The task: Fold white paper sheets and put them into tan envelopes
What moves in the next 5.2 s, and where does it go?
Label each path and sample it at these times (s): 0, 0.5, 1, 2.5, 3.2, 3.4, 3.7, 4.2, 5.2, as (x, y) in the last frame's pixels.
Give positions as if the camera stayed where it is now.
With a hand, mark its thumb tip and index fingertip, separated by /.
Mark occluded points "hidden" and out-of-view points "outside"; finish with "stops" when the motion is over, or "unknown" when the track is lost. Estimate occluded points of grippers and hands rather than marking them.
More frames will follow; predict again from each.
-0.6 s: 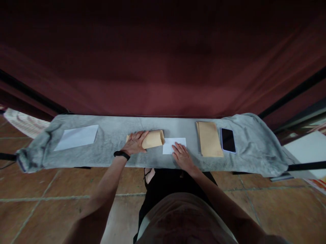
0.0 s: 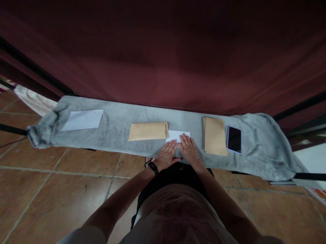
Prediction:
folded white paper sheet: (178, 138) (178, 140) (177, 138) (179, 138) (183, 143) stops
left hand: (180, 160)/(178, 145) (177, 159)/(174, 144) (178, 155)/(177, 143) (171, 146)/(175, 145) (172, 142)/(173, 133) (172, 142)/(175, 135) (179, 146)/(180, 137) (177, 151)/(175, 141) (182, 149)/(180, 138)
right hand: (181, 145)/(181, 136) (185, 145)/(187, 136) (179, 140)/(179, 132) (186, 147)/(184, 142) (195, 140)/(194, 135) (192, 141)/(192, 133) (184, 145)/(184, 138) (187, 146)/(192, 137) (188, 151)/(192, 142)

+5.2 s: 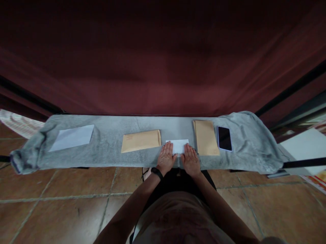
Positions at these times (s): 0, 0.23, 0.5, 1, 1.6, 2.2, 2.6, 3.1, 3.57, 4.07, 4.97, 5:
tan envelope: (141, 141) (141, 141) (141, 141) (141, 141) (141, 141) (141, 141) (141, 141) (138, 143) (153, 151) (152, 153) (142, 154) (142, 154)
folded white paper sheet: (177, 147) (178, 147) (178, 148) (177, 147) (177, 147) (179, 148) (179, 148) (179, 148) (179, 148) (179, 148) (177, 140) (175, 141)
left hand: (176, 155)/(173, 144) (177, 154)/(177, 144) (180, 152)/(181, 143) (178, 153)/(180, 143) (176, 155)/(172, 145) (157, 152)/(149, 137) (155, 152)/(146, 139) (155, 152)/(145, 139) (158, 160)/(158, 142) (157, 160)/(158, 142) (146, 163)/(144, 143) (146, 163)/(144, 143)
right hand: (182, 156)/(185, 146) (183, 156)/(185, 146) (183, 155)/(185, 146) (178, 151)/(177, 143) (179, 151)/(182, 142) (174, 145)/(172, 138) (154, 139)/(153, 140) (151, 143)/(151, 144) (166, 151)/(164, 152) unknown

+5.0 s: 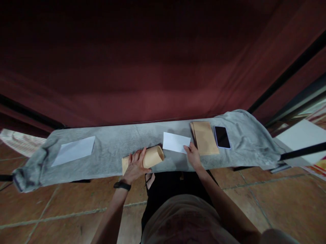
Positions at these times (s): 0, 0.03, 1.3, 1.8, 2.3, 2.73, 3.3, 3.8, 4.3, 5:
tan envelope: (144, 160) (144, 160) (144, 158) (148, 157) (155, 155) (156, 155) (157, 155) (161, 149) (160, 147) (166, 140)
folded white paper sheet: (177, 143) (175, 144) (173, 151) (170, 154) (176, 153) (174, 151) (175, 151) hidden hidden hidden
left hand: (149, 169)/(145, 149) (149, 169)/(145, 149) (151, 166)/(146, 147) (156, 165)/(155, 146) (161, 164)/(162, 146) (162, 164)/(161, 146) (162, 165)/(162, 145) (162, 162)/(155, 148) (169, 159)/(165, 156) (160, 152)/(159, 143)
right hand: (184, 148)/(183, 146) (183, 149)/(181, 147) (183, 154)/(183, 157) (178, 154)/(178, 160) (175, 154)/(172, 157) (173, 154)/(170, 158) (174, 155)/(172, 154) (175, 153)/(173, 153) (173, 153)/(172, 153) (178, 155)/(173, 151)

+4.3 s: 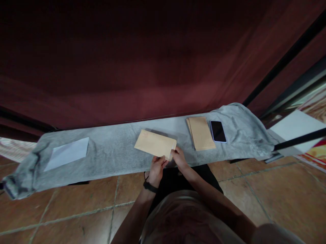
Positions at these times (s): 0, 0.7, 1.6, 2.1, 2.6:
tan envelope: (156, 144) (162, 137) stops
left hand: (166, 156)/(162, 153) (156, 149)/(156, 140) (168, 136)/(169, 128) (169, 140)/(170, 133) (168, 158)/(171, 149)

